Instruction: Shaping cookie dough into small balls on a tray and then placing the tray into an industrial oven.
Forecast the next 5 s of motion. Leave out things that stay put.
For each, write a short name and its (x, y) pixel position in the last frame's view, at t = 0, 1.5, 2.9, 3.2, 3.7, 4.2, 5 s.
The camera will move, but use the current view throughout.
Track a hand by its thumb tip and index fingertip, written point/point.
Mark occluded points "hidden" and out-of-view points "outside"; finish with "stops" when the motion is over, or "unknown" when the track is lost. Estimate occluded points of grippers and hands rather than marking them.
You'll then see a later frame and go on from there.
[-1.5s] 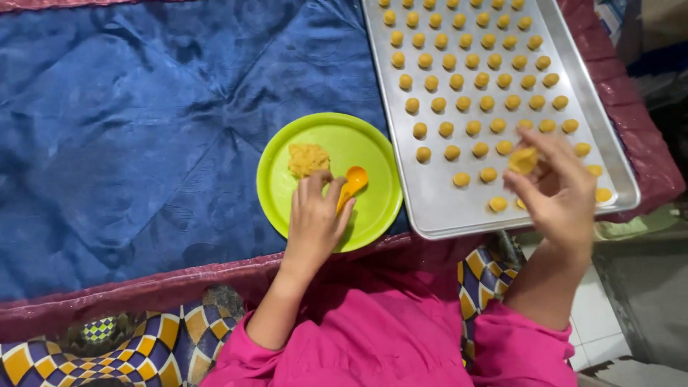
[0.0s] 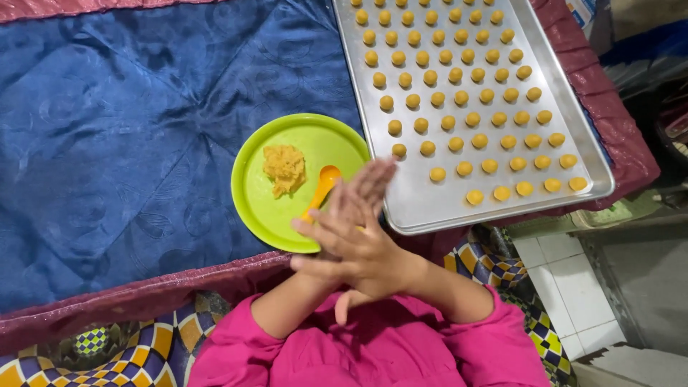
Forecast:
small yellow dough ball: hidden hidden (426, 200) (429, 209) (443, 215) (450, 190) (431, 190)
left hand: (342, 192)/(378, 168) (389, 208)/(424, 170) (416, 203)/(428, 188) (422, 208)/(434, 192) (432, 221)/(435, 178) (407, 194)/(410, 170) (322, 213)/(318, 192)
right hand: (332, 302)/(300, 242) (363, 273)/(340, 184) (408, 211)/(421, 180) (413, 209)/(420, 190) (429, 218)/(440, 196) (449, 198)/(446, 173) (472, 173)/(468, 142)

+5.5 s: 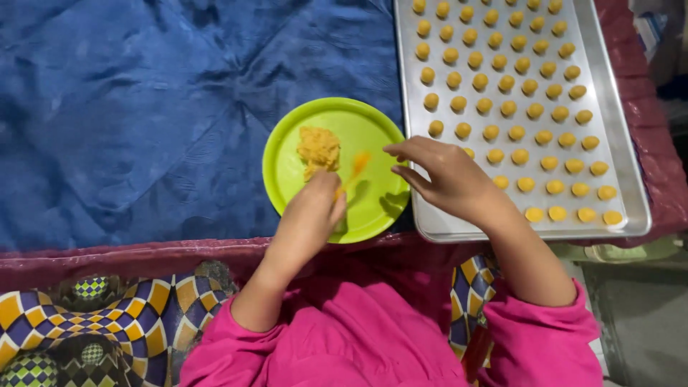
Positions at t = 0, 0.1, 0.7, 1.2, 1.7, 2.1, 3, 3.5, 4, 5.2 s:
orange measuring spoon: (350, 176) (310, 152) (305, 148) (310, 149) (332, 160) (334, 162) (340, 168) stops
small yellow dough ball: hidden hidden hidden (345, 124) (357, 127) (356, 133) (354, 146) stops
left hand: (339, 196)/(333, 190) (317, 180)/(316, 174) (309, 168)/(318, 159) (312, 170)/(321, 161) (330, 172)/(335, 162) (332, 178)/(344, 166) (338, 178)/(346, 171) (341, 176)/(344, 164) (339, 175)/(345, 164) (340, 179)/(350, 173)
right hand: (395, 171)/(384, 155) (370, 166)/(360, 147) (317, 157)/(318, 148) (343, 133)/(333, 112) (347, 139)/(348, 119) (346, 137)/(341, 135) (353, 139)/(340, 138) (352, 136)/(340, 143) (348, 146)/(334, 135) (355, 137)/(336, 134)

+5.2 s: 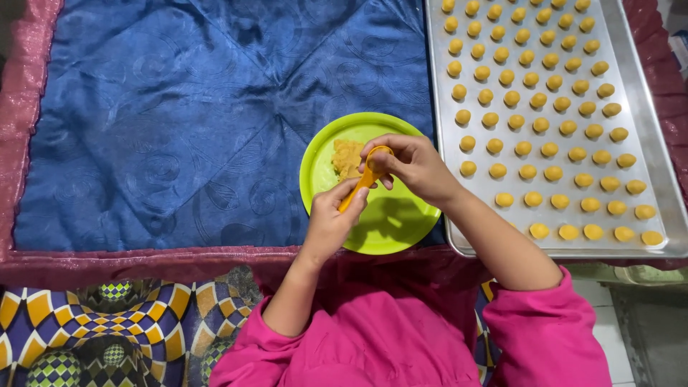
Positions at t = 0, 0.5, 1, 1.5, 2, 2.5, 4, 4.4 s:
orange measuring spoon: (365, 178) (363, 175) (364, 185) (348, 168) (377, 186) (374, 194) stops
small yellow dough ball: (378, 157) (373, 157) (376, 160) (393, 137) (425, 121) (390, 228) hidden hidden
left hand: (363, 192)/(373, 186) (361, 188)/(370, 181) (365, 191)/(371, 184) (347, 183)/(356, 177) (373, 196)/(369, 191) (405, 222)/(404, 168) (364, 237)/(414, 183) (363, 258)/(404, 208)
right hand: (380, 151)/(361, 149) (376, 167)/(359, 140) (372, 164)/(367, 149) (391, 141)/(392, 120) (423, 125)/(424, 110) (398, 228)/(451, 171) (363, 308)/(325, 234) (359, 310)/(321, 239)

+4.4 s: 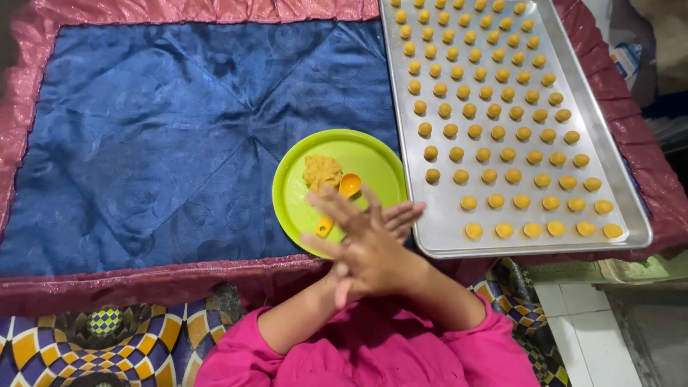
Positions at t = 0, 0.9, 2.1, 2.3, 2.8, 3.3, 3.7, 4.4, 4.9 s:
small yellow dough ball: hidden hidden hidden (373, 222) (383, 214) (387, 223) (397, 228) (397, 231) (452, 188)
left hand: (342, 261)/(378, 212) (352, 225)/(371, 208) (364, 199)/(399, 183) (366, 194)/(386, 183) (384, 216)/(394, 188) (397, 234)/(403, 219) (395, 229)/(407, 207) (394, 238)/(405, 207) (344, 217)/(340, 191)
right hand: (338, 309)/(297, 244) (335, 276)/(307, 217) (347, 292)/(314, 229) (361, 241)/(357, 194) (376, 231)/(382, 204) (384, 230)/(386, 213) (384, 232)/(392, 211) (395, 235)/(405, 219) (448, 200)/(446, 180)

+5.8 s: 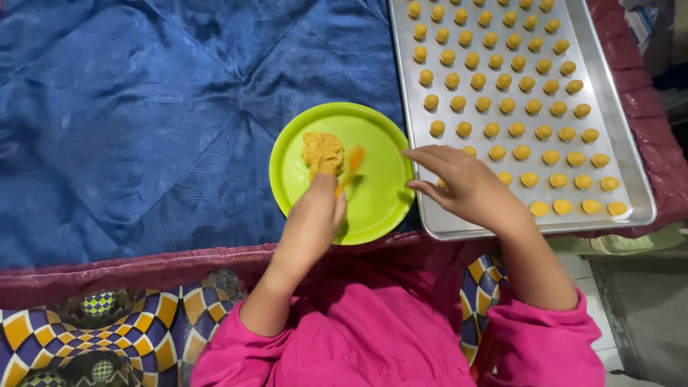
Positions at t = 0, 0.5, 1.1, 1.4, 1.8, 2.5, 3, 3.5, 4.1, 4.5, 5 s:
orange measuring spoon: (348, 173) (300, 144) (309, 147) (312, 149) (331, 160) (340, 168) (342, 169) (351, 173) (334, 166) (341, 167) (338, 158)
small yellow dough ball: hidden hidden hidden (353, 137) (365, 126) (357, 144) (358, 148) (368, 155) (352, 142) (358, 145) (366, 135)
left hand: (336, 196)/(332, 191) (307, 162)/(310, 154) (315, 165)/(320, 158) (316, 168)/(320, 160) (328, 177)/(330, 167) (339, 182)/(343, 172) (339, 183)/(344, 174) (342, 189)/(347, 176) (329, 179)/(334, 167) stops
right hand: (411, 183)/(404, 153) (330, 173)/(329, 139) (342, 150)/(335, 146) (354, 141)/(343, 120) (360, 135)/(356, 114) (362, 142)/(345, 136) (376, 152)/(351, 129) (364, 136)/(355, 138) (345, 161)/(341, 119) (350, 152)/(346, 135) (367, 129)/(360, 116)

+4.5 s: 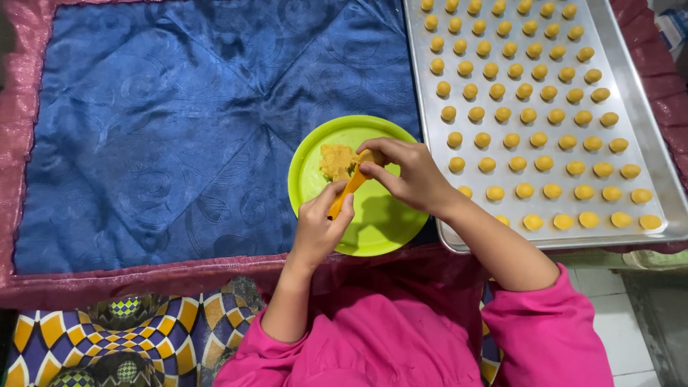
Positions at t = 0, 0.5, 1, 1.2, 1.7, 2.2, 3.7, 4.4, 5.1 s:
orange measuring spoon: (353, 184) (350, 175) (377, 204) (363, 215) stops
small yellow dough ball: (370, 159) (378, 149) (386, 139) (386, 151) (368, 203) hidden hidden hidden hidden
left hand: (349, 194)/(351, 184) (346, 191)/(347, 184) (372, 215)/(369, 198) (365, 203)/(354, 169) (352, 179)/(374, 149) (331, 202)/(386, 169) (385, 214)/(410, 188) (323, 217)/(317, 229) (354, 187)/(406, 173)
right hand: (362, 166)/(358, 150) (379, 144)/(371, 131) (396, 147)/(376, 132) (386, 168)/(371, 125) (358, 208)/(359, 169) (337, 328)/(308, 252) (345, 301)/(308, 236) (351, 299)/(316, 223) (356, 291)/(322, 213)

